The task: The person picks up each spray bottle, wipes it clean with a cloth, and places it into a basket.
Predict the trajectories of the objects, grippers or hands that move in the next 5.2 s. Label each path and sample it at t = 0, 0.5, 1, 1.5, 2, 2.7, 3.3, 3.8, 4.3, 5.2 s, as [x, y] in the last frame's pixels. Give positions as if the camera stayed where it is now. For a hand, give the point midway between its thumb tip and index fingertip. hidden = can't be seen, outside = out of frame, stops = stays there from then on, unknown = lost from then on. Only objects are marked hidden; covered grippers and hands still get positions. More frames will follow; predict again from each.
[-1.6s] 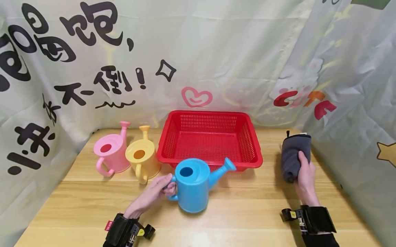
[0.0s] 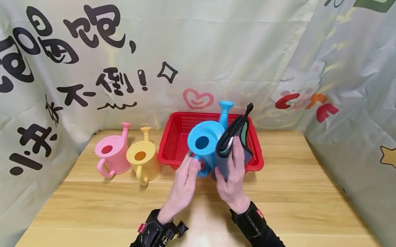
blue watering can: [207, 146] [203, 140] [208, 148] [201, 140] [202, 144] [201, 140] [208, 148] [201, 140] [201, 142] [201, 144]
gray and green cloth: [233, 145] [227, 151] [233, 148] [227, 149] [229, 145] [226, 151] [231, 147] [225, 152] [228, 148] [230, 146]
right hand: [225, 154] [211, 166] [230, 149] [212, 164] [219, 157] [213, 167] [226, 155] [211, 169] [217, 164] [220, 159]

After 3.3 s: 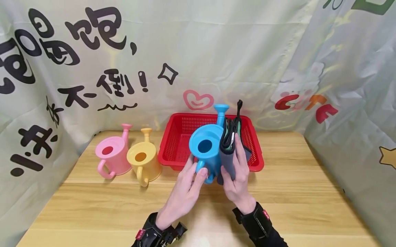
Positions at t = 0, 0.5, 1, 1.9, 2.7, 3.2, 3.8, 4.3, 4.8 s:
blue watering can: [208, 149] [201, 140] [201, 142] [202, 145] [206, 149] [201, 143] [208, 150] [201, 140] [202, 145]
gray and green cloth: [231, 147] [226, 153] [229, 149] [230, 146] [229, 148] [228, 146] [231, 149] [227, 150] [229, 147]
left hand: [213, 164] [209, 161] [211, 167] [209, 172] [209, 174] [209, 168] [209, 175] [209, 165] [207, 171]
right hand: [227, 155] [212, 169] [217, 164] [220, 160] [227, 154] [218, 162] [229, 153] [214, 167] [221, 161]

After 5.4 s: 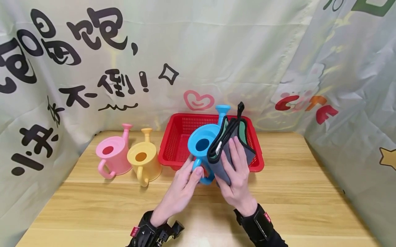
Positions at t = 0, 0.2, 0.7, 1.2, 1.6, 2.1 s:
blue watering can: [202, 145] [201, 143] [209, 150] [201, 145] [203, 147] [206, 149]
left hand: [209, 171] [210, 168] [206, 174] [206, 170] [205, 172] [201, 165]
right hand: [222, 162] [220, 165] [231, 154] [220, 162] [222, 162] [230, 155]

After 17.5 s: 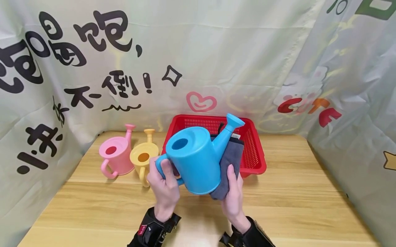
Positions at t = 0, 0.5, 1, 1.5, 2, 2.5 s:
blue watering can: [195, 161] [215, 160] [215, 154] [206, 145] [203, 142] [209, 150]
gray and green cloth: [230, 166] [242, 160] [240, 162] [230, 161] [228, 153] [235, 150]
left hand: [172, 161] [201, 167] [207, 165] [200, 158] [210, 163] [214, 171]
right hand: [231, 160] [240, 155] [239, 158] [219, 170] [215, 167] [228, 158]

